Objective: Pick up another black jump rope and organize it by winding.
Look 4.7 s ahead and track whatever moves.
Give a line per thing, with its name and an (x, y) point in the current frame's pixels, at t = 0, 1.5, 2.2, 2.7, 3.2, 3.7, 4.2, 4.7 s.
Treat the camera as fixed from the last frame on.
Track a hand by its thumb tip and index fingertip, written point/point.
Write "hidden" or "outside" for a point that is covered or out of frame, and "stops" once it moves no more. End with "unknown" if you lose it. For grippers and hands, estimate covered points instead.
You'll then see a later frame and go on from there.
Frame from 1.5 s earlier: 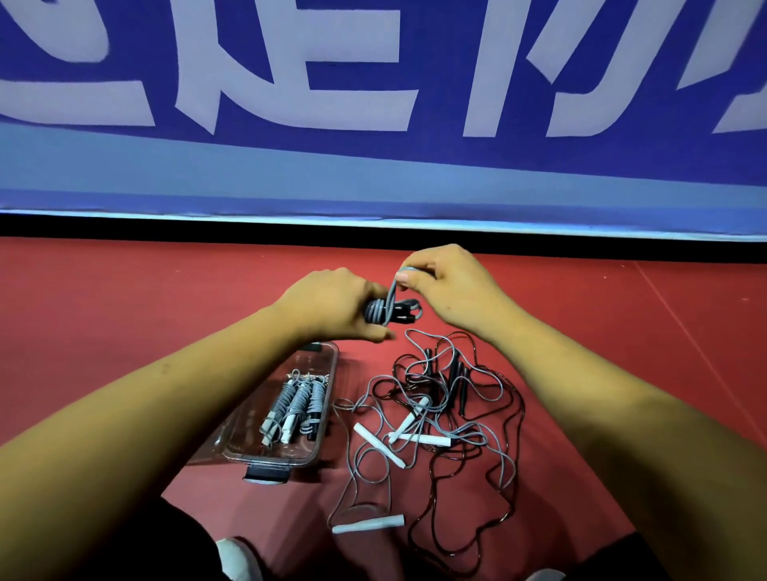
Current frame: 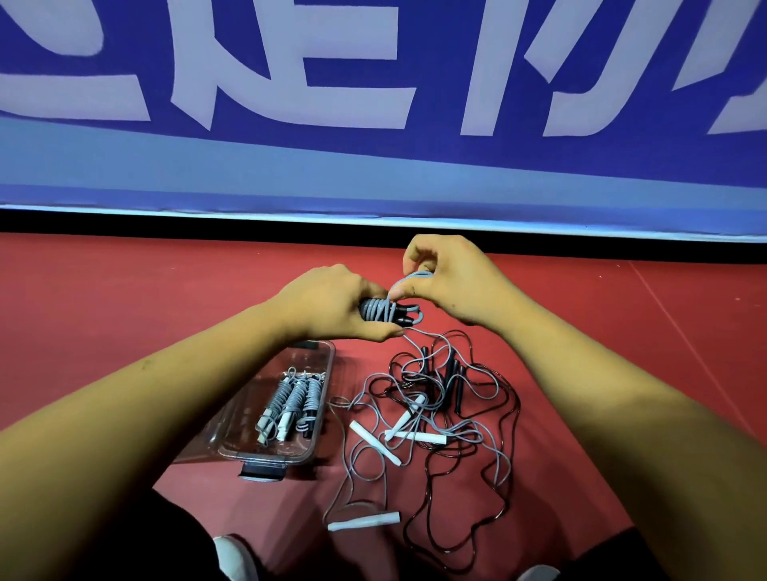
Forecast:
gray jump rope with black handles: (381, 311) (377, 303) (373, 267) (366, 281) (366, 282) (361, 290) (366, 297) (372, 302)
left hand: (403, 330)/(363, 318) (380, 316)/(384, 284) (396, 270)/(401, 257) (375, 226)/(400, 244) (375, 228)/(405, 252) (373, 234)/(393, 266) (383, 243)/(406, 269) (390, 248)/(402, 267)
right hand: (388, 296)/(410, 278) (400, 287)/(408, 307) (400, 259)/(415, 263) (412, 250)/(404, 250) (415, 227)/(407, 216) (408, 239)/(392, 234) (407, 241)/(397, 249) (410, 264)/(408, 273)

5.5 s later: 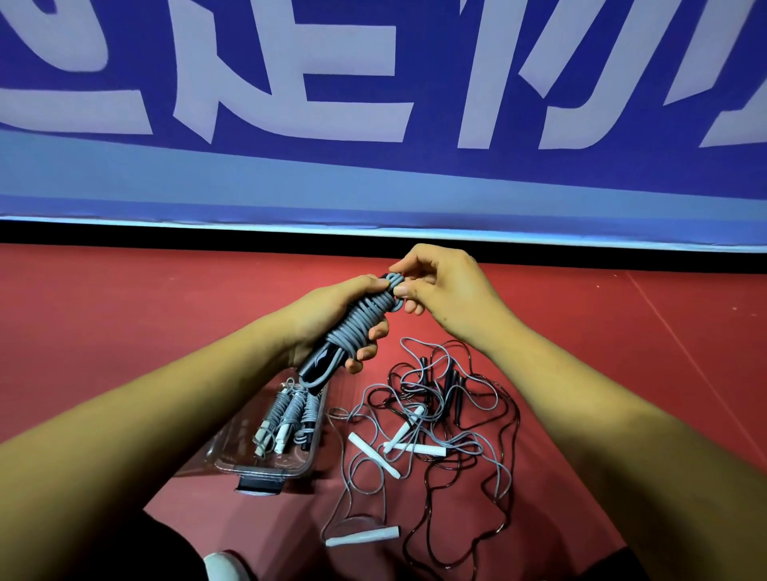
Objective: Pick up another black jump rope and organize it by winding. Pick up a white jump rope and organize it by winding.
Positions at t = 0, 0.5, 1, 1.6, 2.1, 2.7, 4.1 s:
gray jump rope with black handles: (355, 326) (338, 315) (333, 329) (288, 377) (293, 401) (295, 414) (295, 414)
gray jump rope with white handles: (366, 479) (366, 479) (366, 479) (366, 479) (364, 455) (359, 429) (326, 297)
left hand: (390, 286)/(395, 310) (372, 269)/(385, 306) (357, 276)/(373, 317) (300, 376)/(301, 366) (306, 411)/(288, 399) (306, 380)/(317, 375) (372, 298)/(386, 289)
right hand: (404, 288)/(394, 275) (387, 296)/(382, 264) (374, 301)/(372, 291) (368, 371)/(378, 376) (367, 456)/(375, 449) (375, 424)/(371, 422) (377, 318)/(375, 341)

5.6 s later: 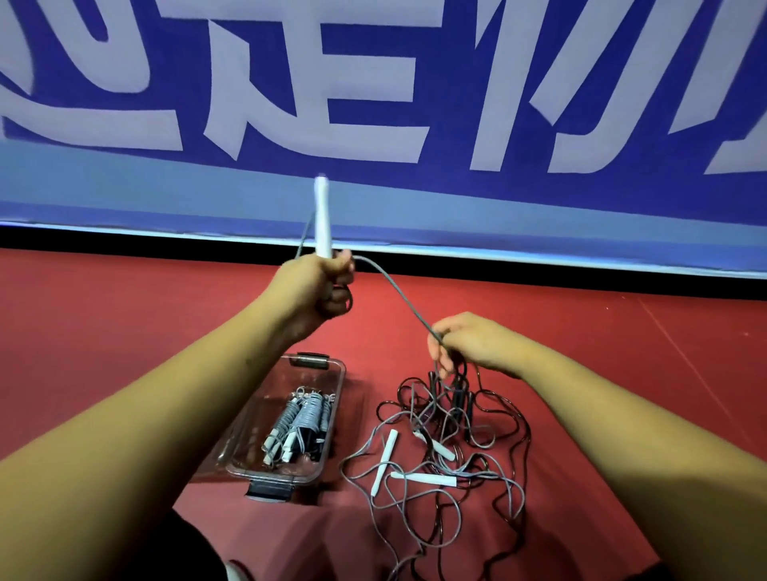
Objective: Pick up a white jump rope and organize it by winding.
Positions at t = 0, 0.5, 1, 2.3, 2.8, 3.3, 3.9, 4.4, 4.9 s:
gray jump rope with white handles: (354, 260) (384, 291) (322, 280) (376, 291) (331, 283) (356, 263) (358, 292) (344, 270) (352, 294)
left hand: (352, 260)/(344, 268) (391, 314)/(394, 323) (309, 289)/(309, 292) (390, 299)/(382, 317) (314, 290)/(312, 297) (357, 256)/(347, 271) (366, 288)/(372, 287) (335, 260)/(334, 269) (307, 276)/(315, 270)
right hand: (453, 346)/(437, 359) (397, 307)/(394, 327) (427, 341)/(432, 361) (392, 304)/(398, 326) (431, 328)/(436, 349) (409, 328)/(419, 346) (404, 325)/(405, 339) (407, 339)/(414, 353) (420, 328)/(422, 346)

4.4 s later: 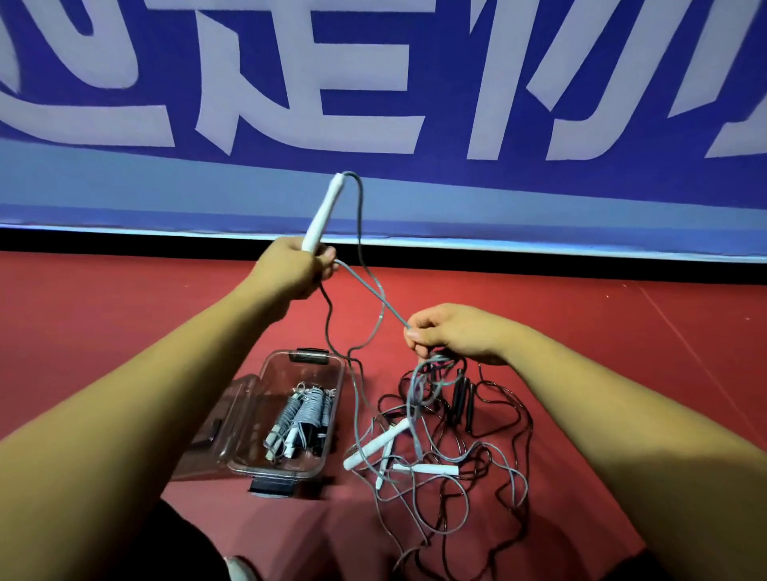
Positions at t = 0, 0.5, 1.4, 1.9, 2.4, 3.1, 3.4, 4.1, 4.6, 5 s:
gray jump rope with white handles: (340, 264) (348, 287) (318, 281) (372, 291) (334, 305) (325, 275) (371, 302) (349, 279) (335, 285) (393, 318)
left hand: (332, 253)/(331, 263) (304, 271)/(312, 264) (292, 272)/(295, 274) (374, 298)/(364, 306) (315, 289)/(321, 289) (316, 261)/(309, 275) (352, 292)/(367, 281) (343, 265)/(338, 270) (301, 287)/(310, 289) (390, 327)/(381, 337)
right hand: (406, 333)/(414, 347) (420, 321)/(422, 339) (441, 348)/(441, 364) (390, 300)/(391, 317) (427, 346)/(431, 362) (448, 353)/(456, 368) (404, 330)/(409, 353) (430, 332)/(441, 340) (447, 329)/(453, 340) (422, 329)/(399, 344)

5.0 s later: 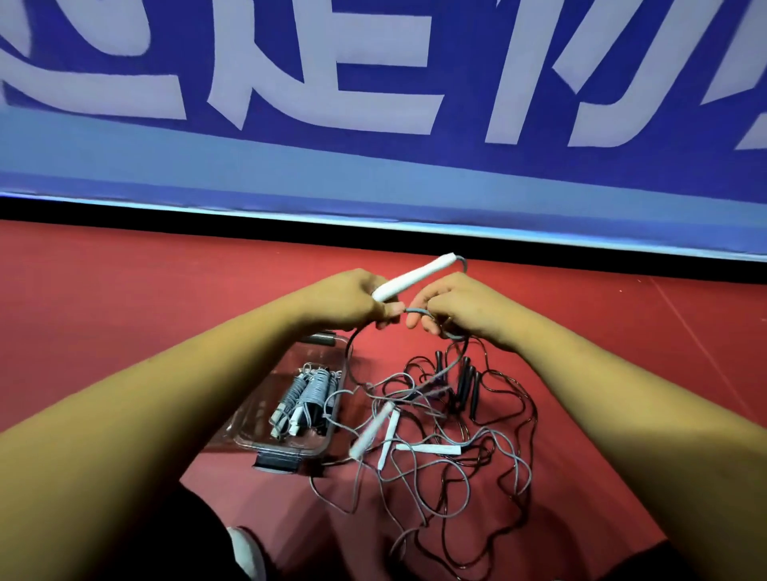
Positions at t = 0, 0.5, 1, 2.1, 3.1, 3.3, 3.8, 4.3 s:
gray jump rope with white handles: (405, 300) (342, 282) (413, 280) (341, 266) (421, 305) (421, 297) (384, 223) (348, 226)
left hand: (401, 309)/(393, 319) (310, 265)/(311, 270) (394, 271)/(392, 287) (308, 252)/(314, 252) (421, 339)/(417, 336) (421, 326)/(415, 329) (390, 249)/(393, 255) (355, 218)/(364, 223)
right hand: (435, 312)/(411, 326) (455, 322)/(446, 332) (433, 293)/(424, 295) (468, 330)/(466, 339) (462, 252)/(461, 253) (454, 239)/(446, 273) (465, 255)/(453, 273) (401, 282)/(385, 299)

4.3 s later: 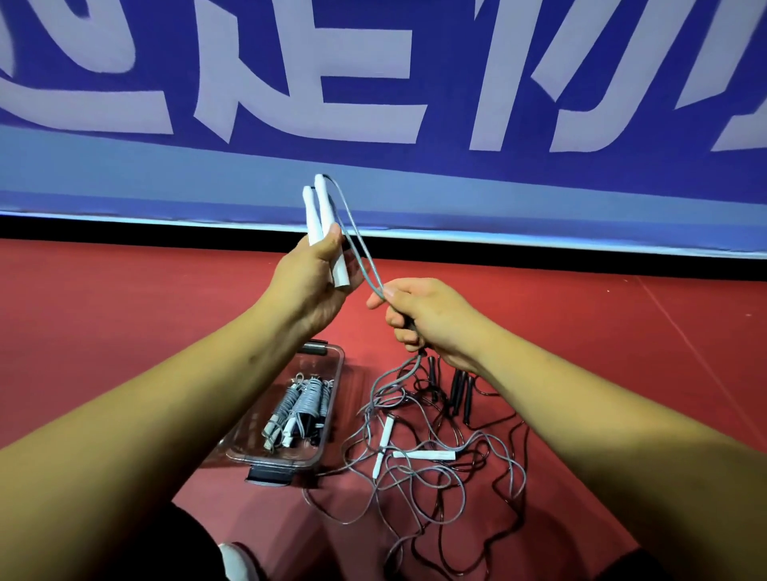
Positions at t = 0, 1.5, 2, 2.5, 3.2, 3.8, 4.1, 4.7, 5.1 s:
gray jump rope with white handles: (332, 237) (372, 274) (373, 295) (375, 332) (266, 232) (361, 374) (413, 385) (361, 265) (316, 299)
left hand: (339, 229)/(348, 234) (374, 299)/(367, 296) (374, 338)/(366, 332) (348, 358)/(345, 351) (265, 261)/(266, 258) (338, 364)/(337, 362) (409, 422)/(380, 387) (364, 292)/(365, 268) (298, 313)/(299, 291)
right hand: (386, 291)/(371, 308) (414, 275)/(423, 290) (447, 290)/(452, 297) (453, 262)/(450, 269) (370, 326)/(367, 346) (401, 268)/(403, 283) (433, 267)/(433, 280) (402, 338)/(411, 365) (367, 334)/(381, 347)

